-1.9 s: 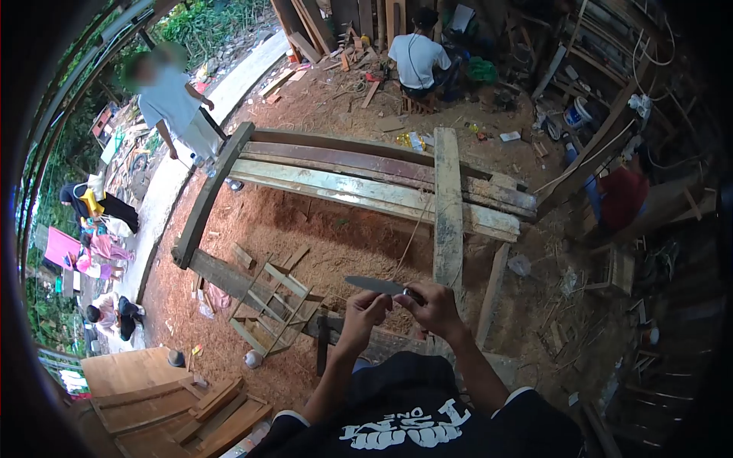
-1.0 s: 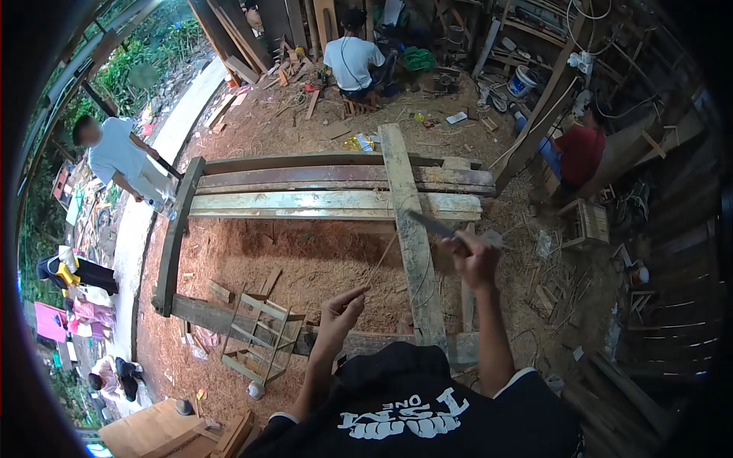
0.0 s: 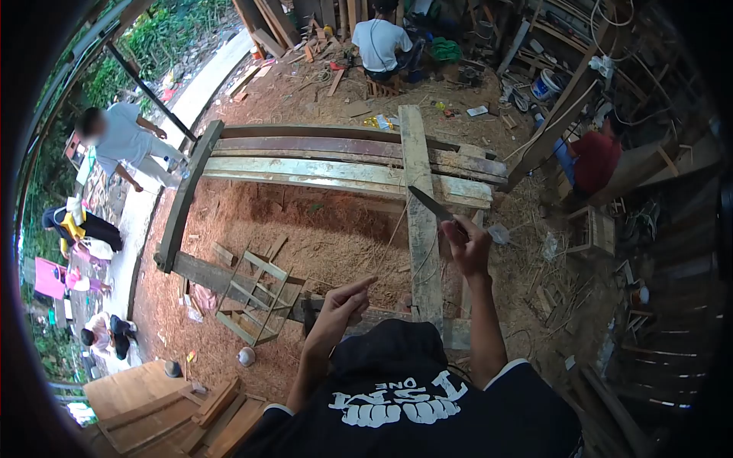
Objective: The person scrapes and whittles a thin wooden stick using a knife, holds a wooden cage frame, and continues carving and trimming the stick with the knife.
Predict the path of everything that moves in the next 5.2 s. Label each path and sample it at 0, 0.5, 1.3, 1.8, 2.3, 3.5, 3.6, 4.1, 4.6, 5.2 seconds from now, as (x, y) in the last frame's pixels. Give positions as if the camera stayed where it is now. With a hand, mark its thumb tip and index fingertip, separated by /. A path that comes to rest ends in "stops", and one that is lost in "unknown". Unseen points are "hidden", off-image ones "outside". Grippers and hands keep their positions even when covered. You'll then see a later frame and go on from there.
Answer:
knife with dark handle: (438, 210) (394, 253) (414, 230) (379, 264) (387, 246) (365, 253) (353, 259) (328, 295) (366, 253) (345, 263)
thin wooden stick: (386, 250) (380, 257) (359, 262) (367, 265) (345, 268) (334, 239) (329, 228) (346, 237) (341, 268) (326, 261)
left hand: (363, 292)/(372, 278) (366, 285)/(374, 266) (340, 293)/(353, 281) (348, 293)/(361, 278) (344, 287)/(355, 276) (335, 265)/(343, 265) (334, 269)/(340, 267) (329, 299)/(337, 279) (323, 309)/(336, 294) (320, 283)/(333, 273)
right hand: (437, 225)/(441, 226) (397, 265)/(409, 257) (418, 241)/(431, 246) (390, 267)/(404, 261) (392, 260)/(411, 256) (369, 269)/(371, 271) (360, 276)/(367, 272) (338, 307)/(349, 291) (369, 267)/(390, 254) (350, 276)/(371, 265)

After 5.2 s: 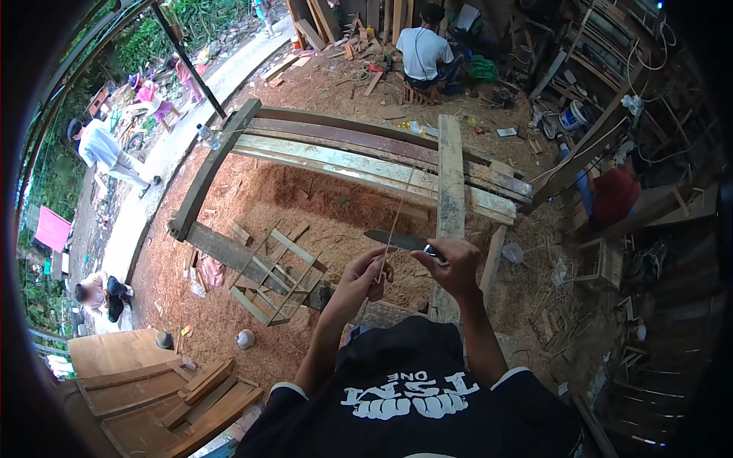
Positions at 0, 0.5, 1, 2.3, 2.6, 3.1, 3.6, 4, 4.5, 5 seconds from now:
knife with dark handle: (408, 243) (448, 211) (415, 216) (444, 206) (469, 244) (399, 299) (454, 266) (381, 308) (412, 276) (388, 296)
thin wooden stick: (389, 238) (402, 237) (397, 225) (425, 234) (431, 237) (427, 257) (404, 281) (398, 284) (388, 274) (395, 270)
left hand: (381, 259)/(393, 251) (387, 253)/(397, 245) (396, 227)/(405, 224) (403, 263)/(410, 251) (401, 280)/(408, 268) (396, 299)/(406, 284) (379, 324)/(388, 310) (377, 310)/(389, 307) (365, 315)/(375, 299) (378, 302)/(383, 307)
right hand: (413, 255)/(431, 249) (447, 221)/(463, 221) (426, 219)/(441, 222) (451, 216)/(441, 215) (443, 242)/(436, 238) (406, 311)/(419, 298) (456, 280)/(467, 278) (392, 320)/(407, 305) (417, 288)/(434, 282) (396, 308)/(412, 297)

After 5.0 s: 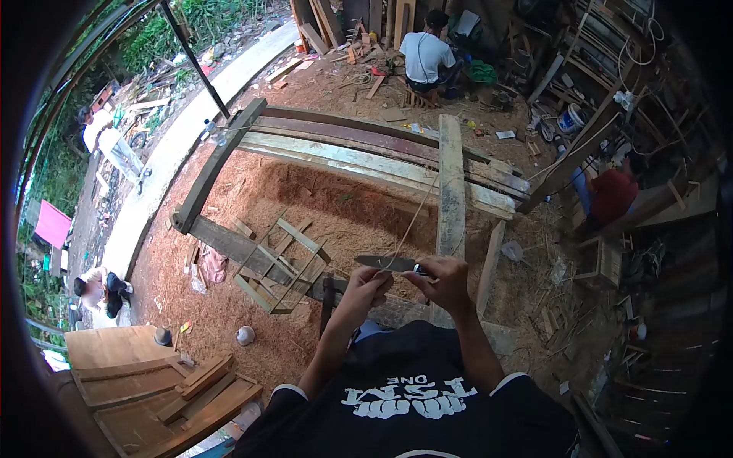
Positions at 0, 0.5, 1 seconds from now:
knife with dark handle: (396, 264) (439, 221) (412, 230)
thin wooden stick: (403, 238) (403, 239) (415, 223)
left hand: (386, 269)/(391, 275) (387, 270)/(394, 259) (405, 241)/(410, 229)
right hand: (404, 275)/(419, 266) (443, 233)/(456, 226) (421, 239)/(431, 234)

